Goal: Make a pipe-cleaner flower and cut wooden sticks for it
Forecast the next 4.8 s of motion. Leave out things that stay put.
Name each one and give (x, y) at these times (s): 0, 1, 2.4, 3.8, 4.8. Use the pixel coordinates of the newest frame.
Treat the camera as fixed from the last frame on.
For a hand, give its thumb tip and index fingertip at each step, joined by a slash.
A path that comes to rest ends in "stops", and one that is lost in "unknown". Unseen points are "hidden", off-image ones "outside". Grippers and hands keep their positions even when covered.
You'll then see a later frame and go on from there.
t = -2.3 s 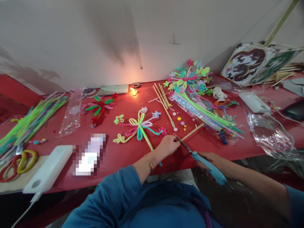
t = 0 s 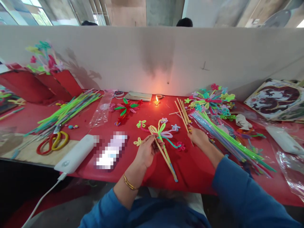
single wooden stick: (162, 154) (166, 162) (171, 158) (173, 157) (178, 152)
joined pair of wooden chopsticks: (186, 125) (184, 172) (186, 179) (187, 170) (189, 167)
left hand: (155, 136)/(157, 137) (161, 142)/(161, 143) (166, 140)/(163, 138) (168, 138)/(166, 136) (173, 136)/(171, 137)
right hand: (188, 133)/(188, 131) (204, 208)/(197, 204) (201, 213)/(193, 208) (205, 212)/(194, 203) (212, 208)/(203, 203)

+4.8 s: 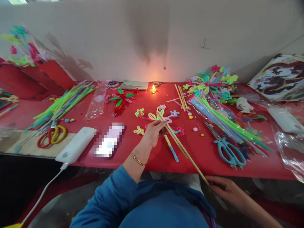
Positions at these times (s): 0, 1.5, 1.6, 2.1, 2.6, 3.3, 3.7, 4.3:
single wooden stick: (173, 137) (181, 125) (187, 135) (160, 145) hidden hidden (148, 148) (150, 154)
joined pair of wooden chopsticks: (184, 151) (200, 137) (201, 140) (199, 135) (210, 131) (210, 133) (200, 135) (197, 137)
left hand: (168, 122)/(166, 124) (166, 116)/(164, 113) (176, 122)/(172, 112) (198, 137)/(199, 141) (191, 146)/(186, 153) (184, 145)/(182, 147) (178, 143)/(182, 136) (183, 144)/(184, 142)
right hand: (206, 186)/(199, 182) (201, 142)/(206, 150) (202, 144)/(206, 149) (214, 136)/(206, 131) (272, 110)/(254, 104) (278, 111)/(264, 115) (274, 126)/(269, 115) (266, 122)/(252, 117)

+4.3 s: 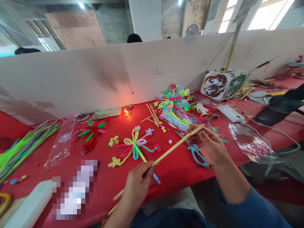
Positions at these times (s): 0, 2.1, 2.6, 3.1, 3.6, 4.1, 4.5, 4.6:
blue-handled scissors: (196, 152) (203, 176) (202, 176) (204, 182) (204, 183) (201, 184) (196, 160) (193, 154)
single wooden stick: (121, 193) (149, 188) (154, 184) (170, 166) (173, 170) (174, 173) (168, 168) (151, 190)
joined pair of wooden chopsticks: (162, 157) (160, 152) (166, 153) (172, 159) (176, 164) (175, 171) (169, 165) (153, 188)
left hand: (155, 167)/(157, 164) (161, 158)/(162, 162) (166, 160)/(169, 165) (173, 165)/(175, 170) (175, 168)/(178, 174) (176, 168)/(177, 175) (171, 161)/(170, 172) (167, 158)/(166, 169)
right hand: (201, 131)/(194, 128) (205, 191)/(194, 163) (201, 188)/(187, 163) (199, 190)/(197, 190) (195, 189)/(193, 187) (195, 191)/(195, 191) (194, 163)/(190, 154) (196, 158)/(192, 149)

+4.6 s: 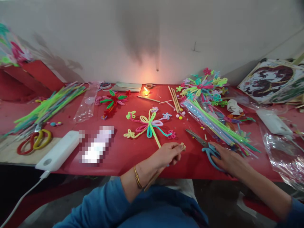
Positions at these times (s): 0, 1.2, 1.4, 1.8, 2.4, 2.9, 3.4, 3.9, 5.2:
single wooden stick: (162, 168) (151, 131) (147, 126) (147, 126) (143, 124) (145, 127) (145, 127) (147, 132) hidden
joined pair of wooden chopsticks: (164, 167) (153, 129) (149, 125) (149, 125) (145, 123) (147, 126) (147, 126) (149, 131) hidden
flat-ended chopstick offcut: (149, 99) (149, 99) (149, 99) (148, 100) (144, 102) (155, 126) (177, 106) (169, 100) hidden
left hand: (185, 145)/(181, 154) (147, 119)/(150, 121) (143, 117)/(146, 119) (141, 115)/(144, 118) (137, 114)/(140, 117) (141, 117)/(144, 120) (141, 117)/(142, 120) (141, 118)/(144, 122) unknown
right hand: (212, 155)/(209, 145) (153, 137)/(157, 141) (155, 127)/(157, 132) (158, 103)/(155, 102) (149, 108)/(148, 109) (156, 129)/(154, 128) (180, 117)/(180, 116) (175, 111)/(174, 109) (125, 94)/(126, 92)

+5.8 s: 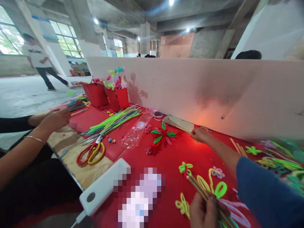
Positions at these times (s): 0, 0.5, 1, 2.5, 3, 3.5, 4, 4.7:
single wooden stick: hidden (228, 216) outside outside outside hidden outside hidden
joined pair of wooden chopsticks: hidden (231, 215) outside outside outside hidden outside hidden
thin wooden stick offcut: (184, 130) outside outside outside stops
right hand: (193, 136)/(194, 140) outside outside unknown

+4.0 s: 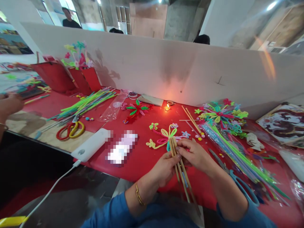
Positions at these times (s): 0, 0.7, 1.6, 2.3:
single wooden stick: (178, 167) (181, 171) (169, 150) (172, 150)
joined pair of wooden chopsticks: (180, 167) (184, 171) (171, 148) (174, 148)
short wooden stick: (185, 172) (189, 175) (177, 147) (183, 147)
left hand: (183, 154)/(185, 155) (187, 161)/(190, 166) (166, 137)/(168, 138) (170, 140)/(173, 139)
right hand: (177, 147)/(175, 151) (177, 152)/(177, 155) (193, 163)/(185, 161) (192, 168)/(194, 176)

